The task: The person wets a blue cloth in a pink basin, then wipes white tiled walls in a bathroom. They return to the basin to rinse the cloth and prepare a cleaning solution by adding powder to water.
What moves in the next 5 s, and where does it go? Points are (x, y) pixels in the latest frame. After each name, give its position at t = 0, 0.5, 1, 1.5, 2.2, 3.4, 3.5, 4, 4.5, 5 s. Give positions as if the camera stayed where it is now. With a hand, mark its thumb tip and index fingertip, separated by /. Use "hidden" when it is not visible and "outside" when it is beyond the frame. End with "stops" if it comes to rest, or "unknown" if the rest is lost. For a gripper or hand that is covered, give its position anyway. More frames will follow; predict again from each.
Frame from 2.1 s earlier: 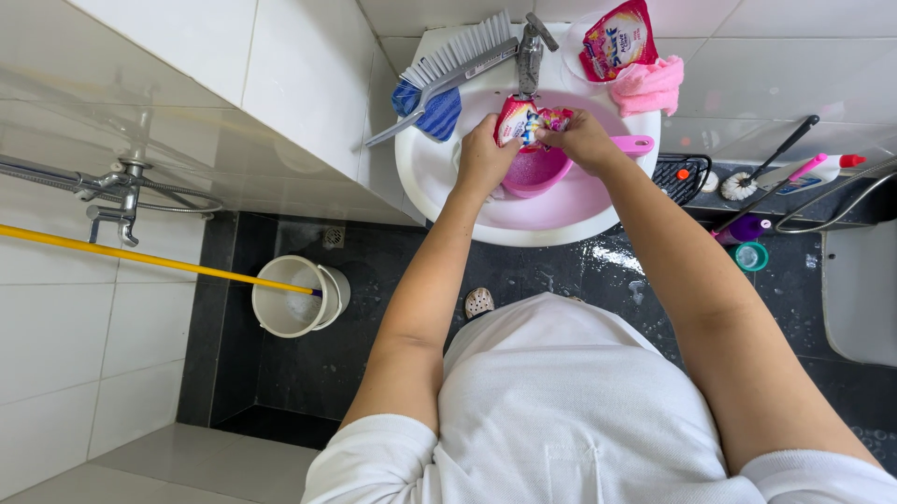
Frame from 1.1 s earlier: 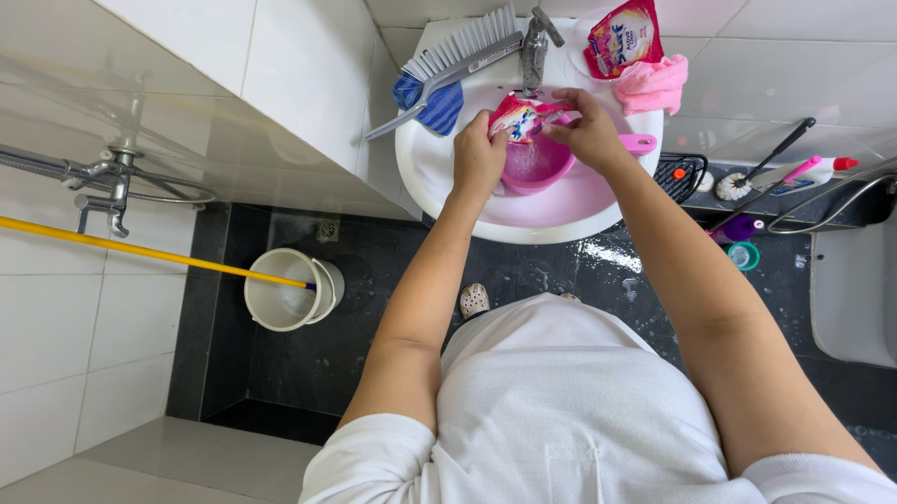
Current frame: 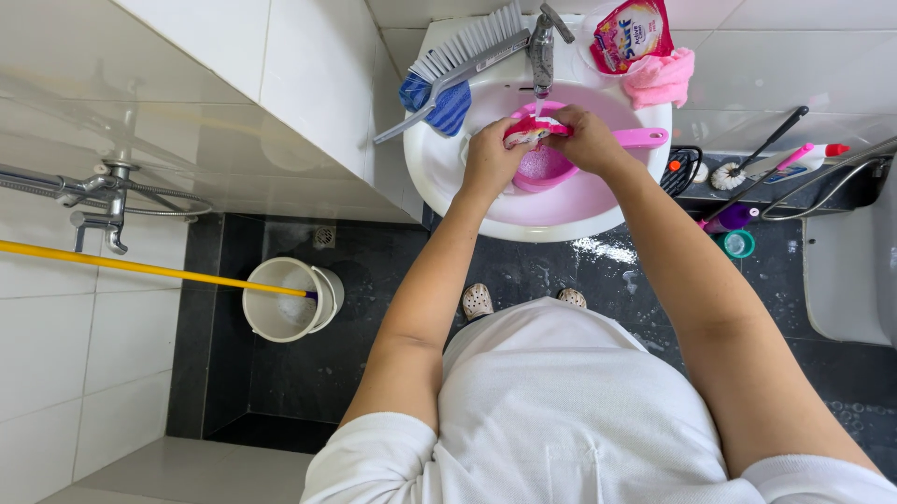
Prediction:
opened pink Surf detergent sachet: (535, 130) (533, 126) (530, 129) (535, 128) (529, 120) (514, 131) (514, 130) (515, 125) (654, 24) (636, 28)
left hand: (532, 143)/(523, 120) (517, 134)/(506, 131) (511, 134)/(513, 113) (519, 136)/(516, 118) (533, 122)/(528, 118) (530, 128)/(524, 127) (528, 130)/(523, 126) (513, 121)/(518, 119) (578, 118)/(581, 108) (547, 119)/(550, 113)
right hand: (546, 141)/(544, 122) (548, 143)/(552, 122) (540, 142)/(544, 126) (529, 143)/(532, 122) (540, 141)/(541, 122) (557, 119)/(548, 126) (550, 131)/(544, 131) (570, 113)/(559, 117) (683, 18)/(679, 21) (669, 31)/(672, 13)

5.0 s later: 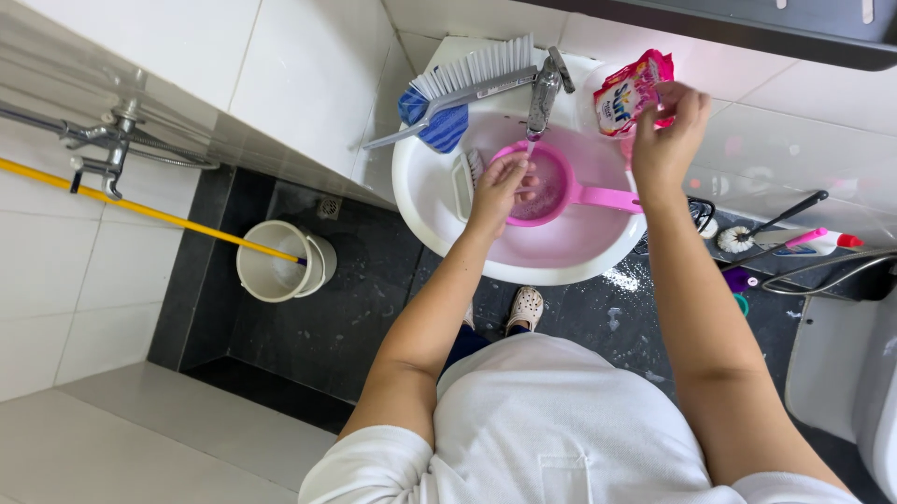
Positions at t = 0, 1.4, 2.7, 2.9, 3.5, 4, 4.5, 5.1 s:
small white scrub brush: (467, 183) (461, 162) (446, 156) (440, 154) (345, 197) stops
left hand: (523, 165)/(528, 158) (460, 181)/(458, 150) (520, 159)/(519, 158) (483, 140)/(472, 138) (485, 162)/(491, 156) (514, 133)/(523, 132) (518, 142)/(523, 141) (496, 150)/(503, 142)
right hand: (653, 109)/(657, 93) (528, 160)/(527, 152) (556, 162)/(549, 150) (528, 150)/(519, 150) (524, 137)/(525, 136) (538, 144)/(523, 139) (528, 140)/(511, 136) (521, 140)/(517, 145)

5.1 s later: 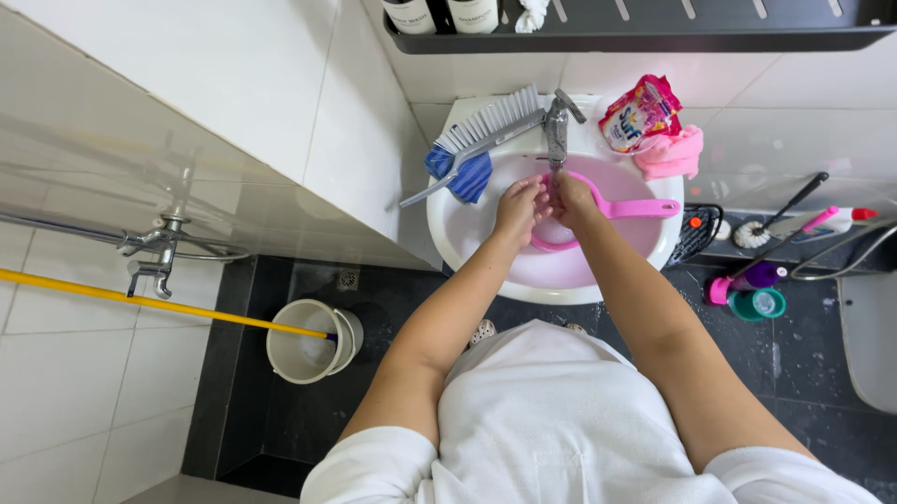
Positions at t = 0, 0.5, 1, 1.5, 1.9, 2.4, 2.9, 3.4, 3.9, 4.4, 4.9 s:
small white scrub brush: (500, 217) (500, 217) (500, 217) (521, 201) (538, 188) (577, 197) (598, 195) (623, 192) (612, 192) (606, 203) (606, 197)
left hand: (538, 185)/(541, 177) (573, 180)/(580, 174) (550, 187)/(559, 182) (517, 221)/(508, 207) (531, 181)/(526, 178) (565, 212)/(566, 206) (565, 197)/(571, 196) (586, 195)/(583, 192) (564, 188)/(568, 188) (574, 211)/(580, 206) (575, 196)/(573, 195)
right hand: (551, 175)/(550, 179) (593, 184)/(588, 170) (581, 135)/(590, 112) (581, 151)/(575, 140) (603, 188)/(597, 178) (606, 202)/(594, 184) (614, 192)/(603, 180) (608, 202)/(603, 187) (603, 205)/(600, 191) stops

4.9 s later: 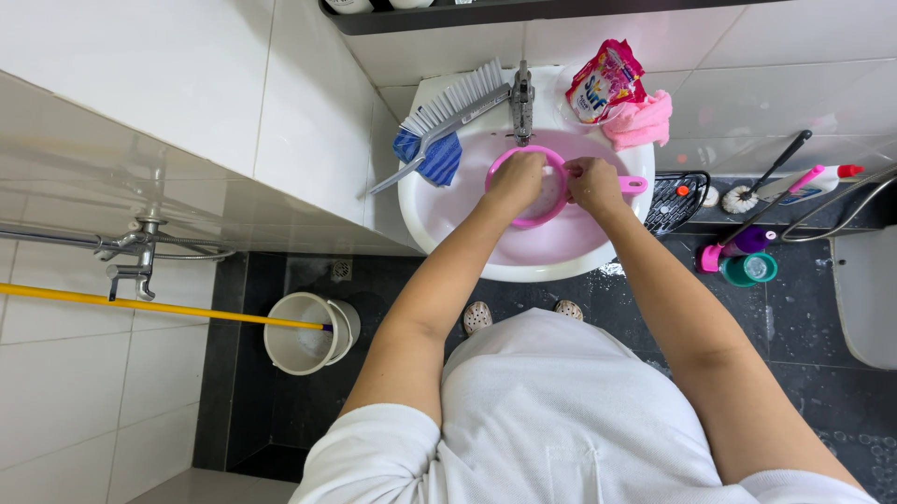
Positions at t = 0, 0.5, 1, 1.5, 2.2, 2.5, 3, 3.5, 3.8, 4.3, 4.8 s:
small white scrub brush: (547, 171) (533, 174) (521, 191) (519, 171) (523, 163) (529, 185) (532, 174) (536, 160) (533, 158) (521, 177) (529, 172)
left hand: (543, 172)/(541, 171) (522, 174)/(532, 166) (512, 181)/(515, 180) (514, 164)/(515, 160) (517, 152)/(517, 150) (522, 186)/(529, 183) (525, 176)/(524, 176) (530, 164)/(532, 157) (524, 167)/(526, 156) (513, 174)/(515, 168) (526, 175)/(530, 170)
right hand: (571, 177)/(566, 167) (557, 178)/(567, 180) (565, 179)/(569, 185) (549, 174)/(549, 181) (563, 171)/(554, 157) (564, 171)/(556, 157) (555, 181)/(550, 155) (559, 178)/(561, 156) (560, 179)/(562, 162) (564, 204)/(569, 187) (557, 185)/(549, 166)

